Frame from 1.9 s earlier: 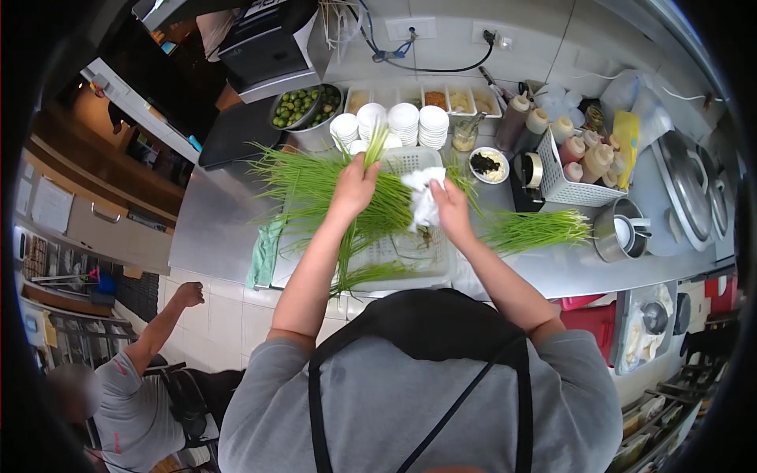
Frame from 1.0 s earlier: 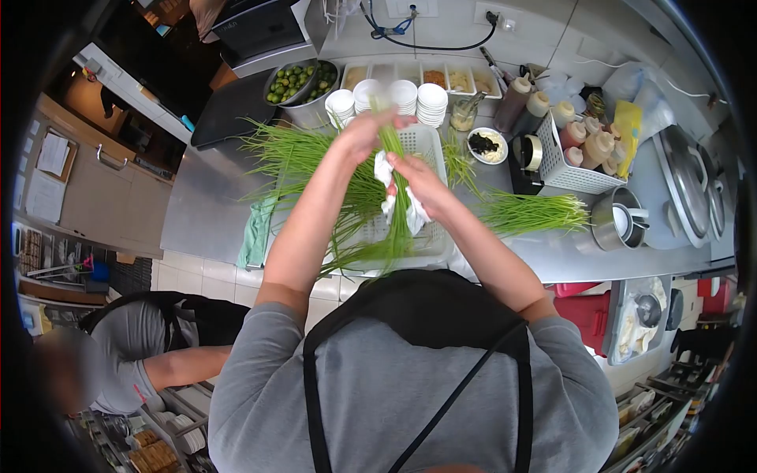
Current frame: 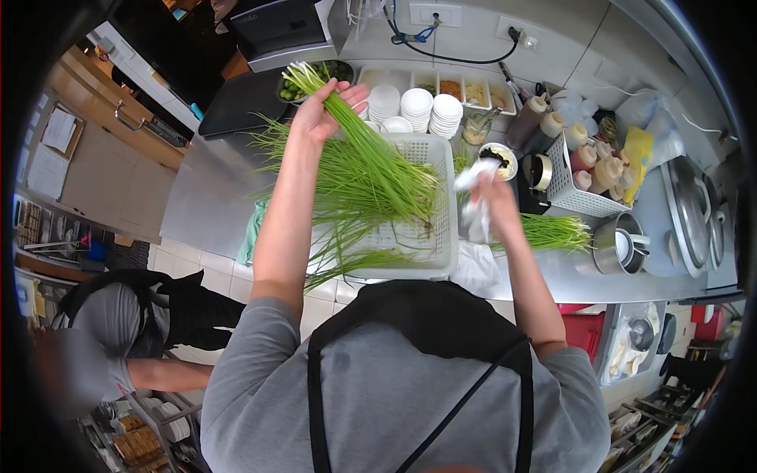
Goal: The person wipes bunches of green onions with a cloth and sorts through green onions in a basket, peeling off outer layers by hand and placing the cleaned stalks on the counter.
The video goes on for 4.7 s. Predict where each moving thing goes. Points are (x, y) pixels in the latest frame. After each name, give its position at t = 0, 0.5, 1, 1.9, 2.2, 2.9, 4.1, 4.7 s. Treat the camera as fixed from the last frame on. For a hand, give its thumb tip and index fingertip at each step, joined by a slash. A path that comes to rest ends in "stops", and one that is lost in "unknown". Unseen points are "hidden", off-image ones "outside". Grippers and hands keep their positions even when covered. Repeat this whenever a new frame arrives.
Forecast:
crumpled white wiping cloth: (475, 193) (401, 117) (454, 151) (432, 177) (446, 155) (452, 112) (469, 157) (525, 150)
thick bunch of green onions: (355, 128) (383, 137) (383, 134) (402, 154) (389, 155) (422, 180) (408, 181) (402, 181)
left hand: (333, 81)/(344, 86) (380, 98)/(405, 91) (380, 87)/(400, 88) (407, 121)/(419, 125) (387, 121)/(398, 122) (438, 178)/(436, 179) (436, 168)/(435, 175) (432, 170)/(421, 184)
right hand: (477, 176)/(470, 176) (398, 163)/(384, 138) (465, 146)/(461, 131) (433, 154)/(424, 151) (472, 141)/(463, 137) (447, 109)/(449, 107) (462, 148)/(477, 136) (526, 141)/(527, 131)

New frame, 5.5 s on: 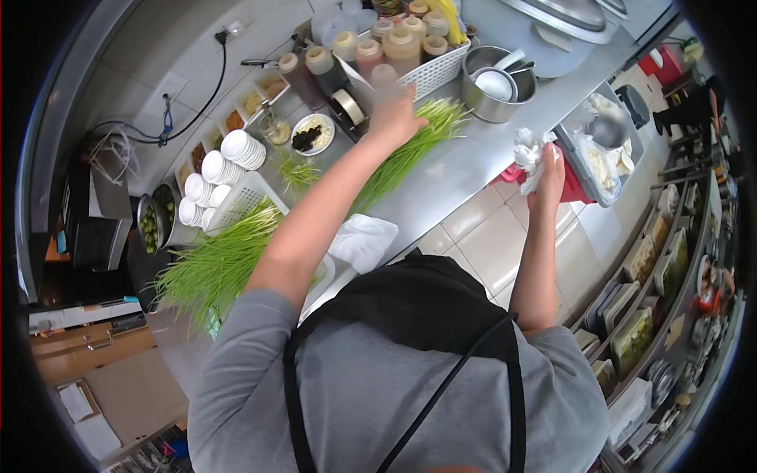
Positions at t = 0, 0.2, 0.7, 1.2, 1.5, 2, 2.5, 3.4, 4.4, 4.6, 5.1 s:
crumpled white wiping cloth: (530, 157) (491, 151) (484, 165) (455, 168) (448, 152) (470, 152) (426, 112) (193, 307) (229, 326) stops
thick bunch of green onions: (400, 154) (399, 150) (399, 150) (415, 144) (409, 144) (408, 140) hidden hidden hidden hidden hidden
left hand: (424, 128)/(413, 94) (453, 145)/(461, 114) (469, 194)/(478, 175) (418, 130)/(416, 126) (416, 132)/(413, 125) (425, 138)/(421, 130) (322, 150)/(314, 142) (249, 277)/(238, 260) (249, 303)/(247, 295) (240, 299)/(245, 293) (243, 293)/(249, 288)
right hand: (550, 144)/(540, 139) (513, 147)/(501, 136) (491, 155)/(475, 162) (446, 157)/(447, 152) (438, 142)/(443, 139) (460, 140)/(463, 138) (417, 95)/(420, 94) (221, 233)/(222, 236) (255, 278)/(255, 270) (246, 281)/(249, 279) (246, 270)/(245, 263)

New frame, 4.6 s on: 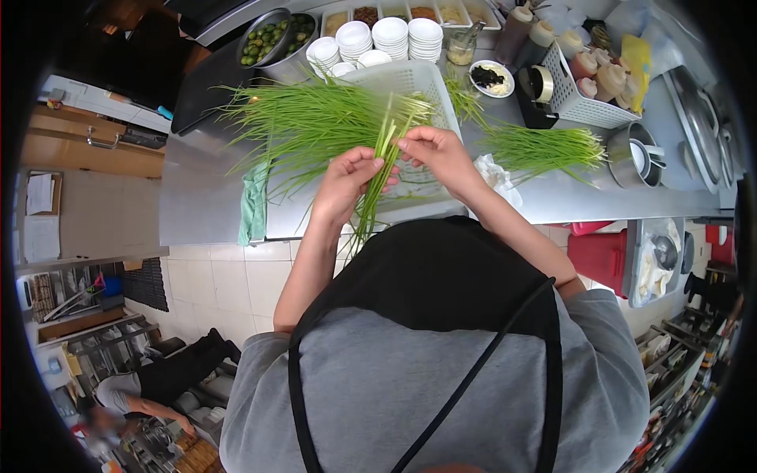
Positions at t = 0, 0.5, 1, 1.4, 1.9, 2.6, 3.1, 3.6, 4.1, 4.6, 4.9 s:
left hand: (379, 159)/(387, 157) (382, 157)/(389, 156) (381, 155)/(392, 159) (388, 161)/(390, 164) (389, 165)/(386, 165) (397, 166)/(390, 161) (396, 169)/(389, 165) (383, 162)/(382, 157) (396, 164)/(392, 157) (387, 151)/(392, 154) (393, 143)/(400, 143)
right hand: (400, 146)/(398, 147) (420, 134)/(422, 128) (406, 146)/(408, 142) (409, 147)/(406, 145) (434, 117)/(434, 116) (419, 130)/(417, 123) (432, 128)/(429, 125) (466, 90)/(463, 79) (400, 115)/(407, 116) (402, 119)/(413, 123) (395, 135)/(401, 134)

